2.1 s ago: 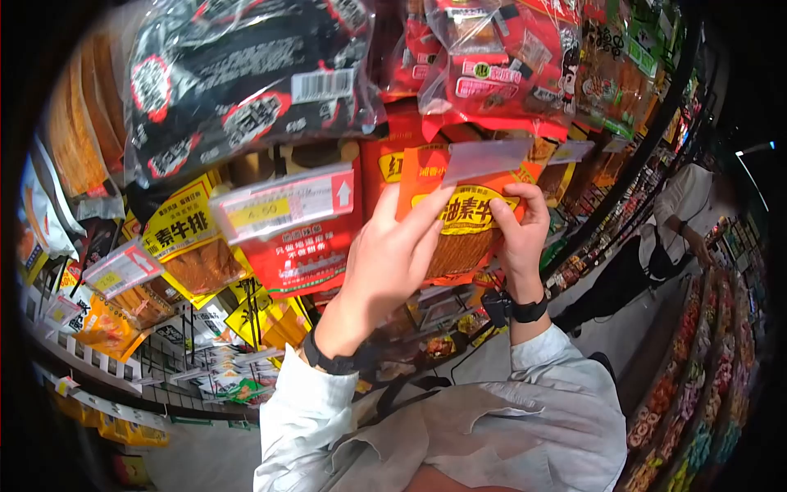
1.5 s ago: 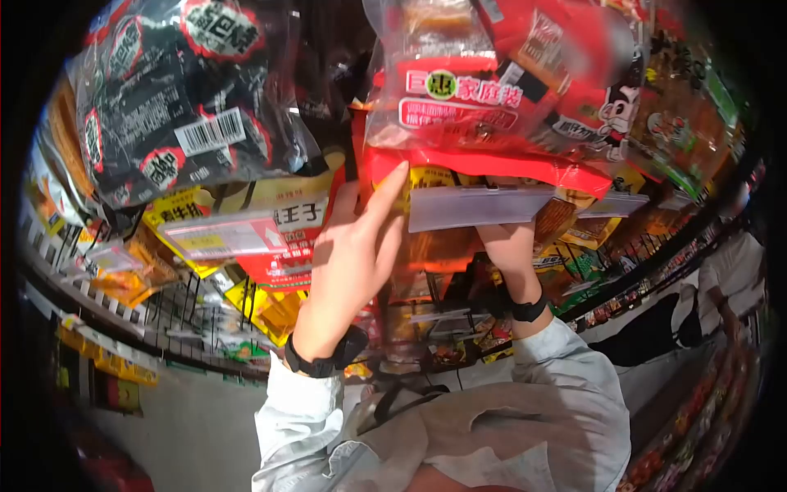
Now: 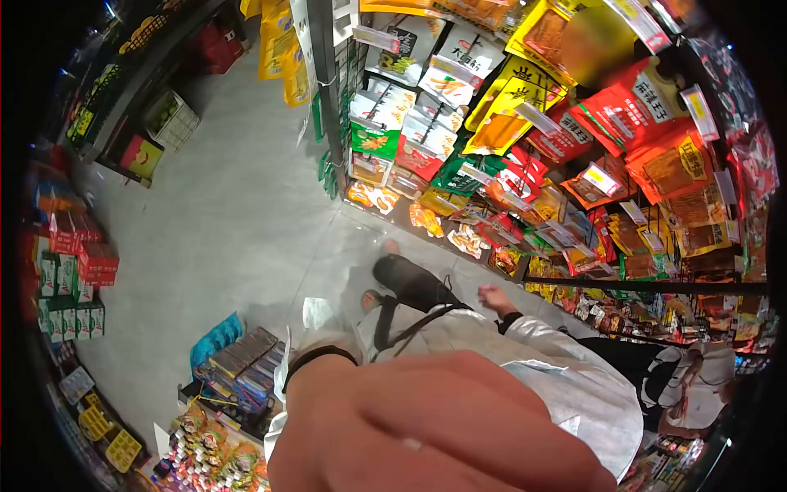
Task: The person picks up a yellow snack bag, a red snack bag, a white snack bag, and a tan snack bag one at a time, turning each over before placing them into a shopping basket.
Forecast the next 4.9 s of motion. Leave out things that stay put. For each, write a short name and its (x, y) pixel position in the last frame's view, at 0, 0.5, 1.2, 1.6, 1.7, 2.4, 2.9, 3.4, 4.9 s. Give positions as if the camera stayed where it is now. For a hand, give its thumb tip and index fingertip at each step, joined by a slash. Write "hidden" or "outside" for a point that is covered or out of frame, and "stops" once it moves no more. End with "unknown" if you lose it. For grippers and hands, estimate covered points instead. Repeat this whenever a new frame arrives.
yellow Chaojishuang snack bag: hidden hidden (422, 417) (422, 417) (422, 417) (422, 417) (422, 417) (437, 417) (482, 398)
left hand: outside (318, 13)/outside (62, 161)/(57, 153) (175, 318)/(177, 314) (329, 340)/(326, 335) (388, 377)/(386, 374) (441, 398)/(435, 398) (396, 346)/(392, 344) (474, 436)/(476, 436)
right hand: (479, 291)/(479, 293) (435, 255)/(434, 254) (356, 357)/(356, 355) (324, 396)/(323, 393) (328, 404)/(329, 401) (386, 434)/(386, 430) (397, 441)/(395, 439) (444, 419)/(446, 423) (477, 470)/(500, 461)

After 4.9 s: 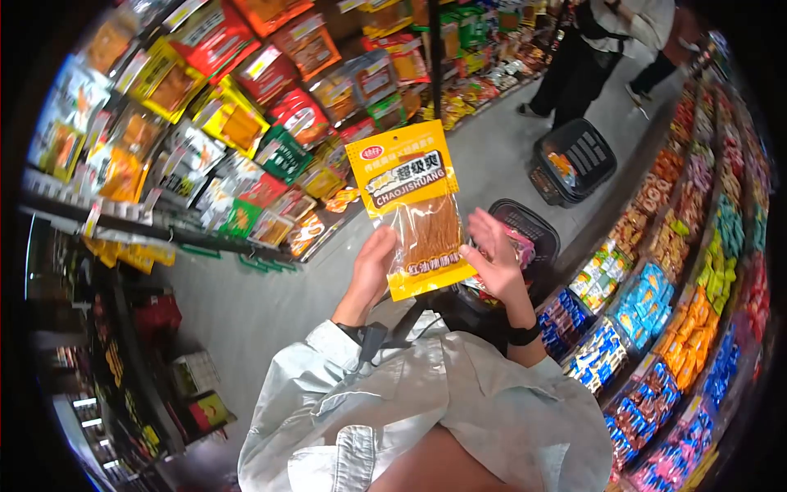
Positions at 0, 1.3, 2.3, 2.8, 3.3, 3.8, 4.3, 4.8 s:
yellow Chaojishuang snack bag: (412, 209) (272, 349) (337, 266) (379, 236) (414, 179) (376, 115) (393, 62) (393, 33)
left hand: (391, 233)/(400, 231) (263, 391)/(259, 374) (324, 301)/(323, 282) (362, 251)/(368, 245) (386, 175)/(395, 172) (352, 103)/(358, 105) (369, 43)/(368, 43) (379, 11)/(383, 17)
right hand: (464, 249)/(475, 216) (264, 390)/(259, 377) (335, 294)/(334, 282) (386, 246)/(384, 238) (408, 175)/(409, 172) (381, 84)/(390, 68) (401, 35)/(400, 28) (404, 6)/(404, 2)

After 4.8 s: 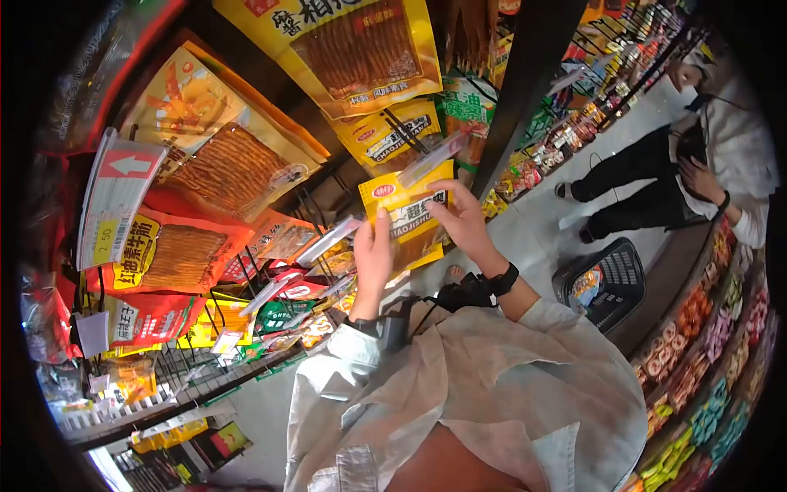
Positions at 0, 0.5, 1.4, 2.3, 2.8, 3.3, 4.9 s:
yellow Chaojishuang snack bag: (409, 216) (415, 185) (411, 172) (403, 153) (397, 142) stops
left hand: (383, 214)/(391, 214) (386, 178)/(388, 172) (376, 177)/(380, 171) (358, 159)/(359, 159) (374, 329)/(378, 323) (393, 437)/(395, 433) (289, 420)/(293, 418)
right hand: (432, 207)/(432, 191) (439, 175)/(442, 162) (428, 164)/(431, 147) (409, 175)/(413, 145) (435, 299)/(434, 299) (461, 332)/(464, 333) (380, 408)/(381, 407)

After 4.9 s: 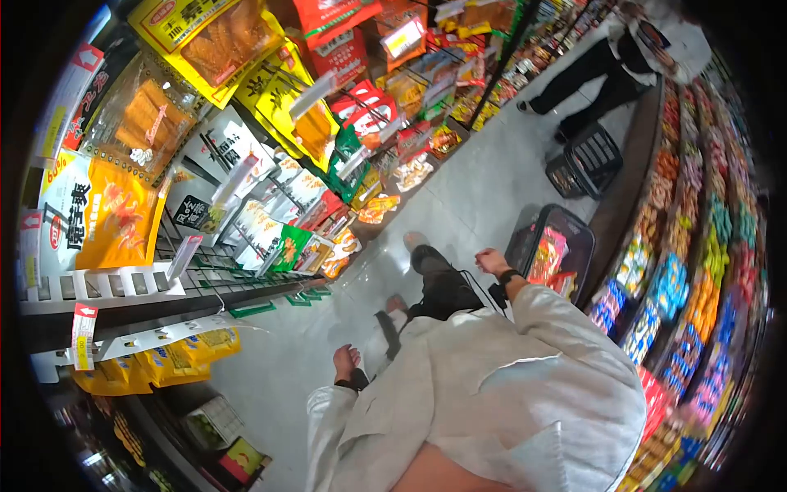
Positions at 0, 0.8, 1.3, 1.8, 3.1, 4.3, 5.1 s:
orange-red snack bag with yellow label: (542, 262) (542, 262) (542, 262) (542, 262) (583, 247) (530, 357) (396, 426)
left hand: (348, 346)/(353, 342) (391, 330)/(393, 334) (468, 332)/(463, 332) (499, 291)/(496, 292) (510, 307)/(500, 284) (506, 367)/(498, 352) (370, 420)/(376, 412)
right hand: (475, 256)/(474, 258) (508, 380)/(504, 382) (527, 370)/(524, 372) (563, 328)/(560, 332) (584, 265)/(584, 263) (531, 372)/(525, 349) (422, 451)/(411, 432)

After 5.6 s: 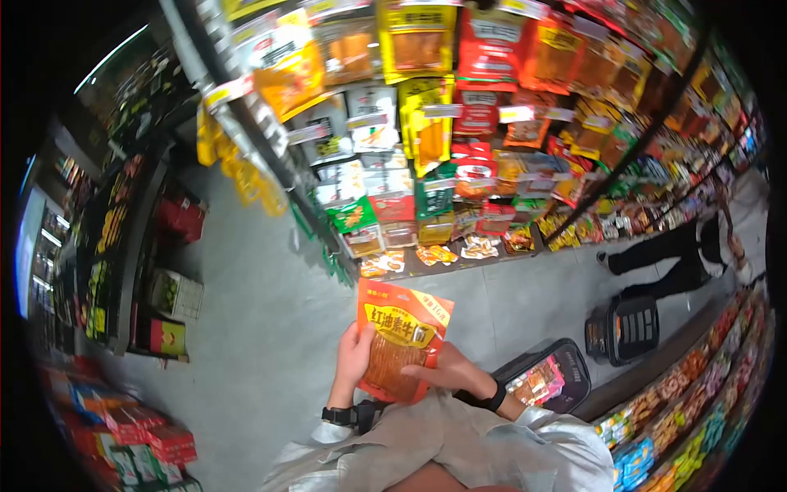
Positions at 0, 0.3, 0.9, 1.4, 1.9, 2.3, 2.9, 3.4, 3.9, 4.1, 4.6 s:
orange-red snack bag with yellow label: (400, 342) (482, 337) (572, 307) (567, 206) (571, 94) (570, 71) (558, 69) (552, 64) stops
left hand: (370, 325)/(378, 327) (466, 314)/(466, 317) (572, 288)/(565, 289) (564, 183)/(558, 169) (569, 67)/(571, 55) (574, 47)/(572, 33) (558, 42)/(556, 30) (542, 95)/(545, 84) (449, 257)/(447, 257) (393, 306)/(396, 311) (356, 368)/(351, 369)
right hand: (406, 372)/(402, 348) (517, 326)/(518, 306) (602, 287)/(604, 277) (587, 181)/(590, 180) (605, 87)/(599, 73) (604, 76)/(606, 57) (585, 66)/(584, 46) (590, 94)/(593, 91) (554, 303)/(551, 302) (536, 338)/(530, 338) (489, 358)/(487, 357)

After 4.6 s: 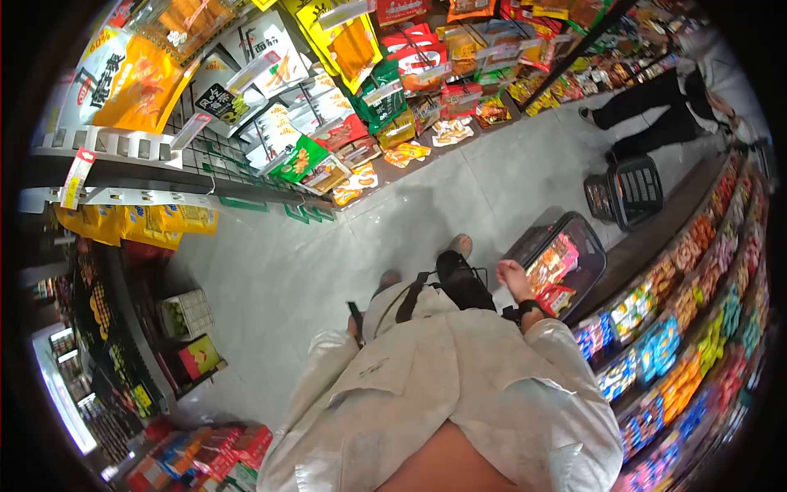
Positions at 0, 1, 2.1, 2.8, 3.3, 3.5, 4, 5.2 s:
red crown-topped snack bag: (556, 299) (556, 299) (564, 291) (616, 265) (596, 292) (565, 308) (513, 324) (543, 302)
left hand: (370, 317)/(366, 318) (361, 303)/(362, 305) (404, 373)/(403, 372) (568, 299)/(581, 271) (579, 307)/(574, 286) (549, 322)/(549, 302) (493, 341)/(491, 321) (532, 328)/(525, 303)
right hand: (500, 266)/(498, 265) (485, 373)/(484, 371) (552, 300)/(551, 306) (608, 289)/(605, 285) (605, 315)/(622, 286) (567, 328)/(571, 303) (524, 348)/(527, 323) (554, 311)/(549, 299)

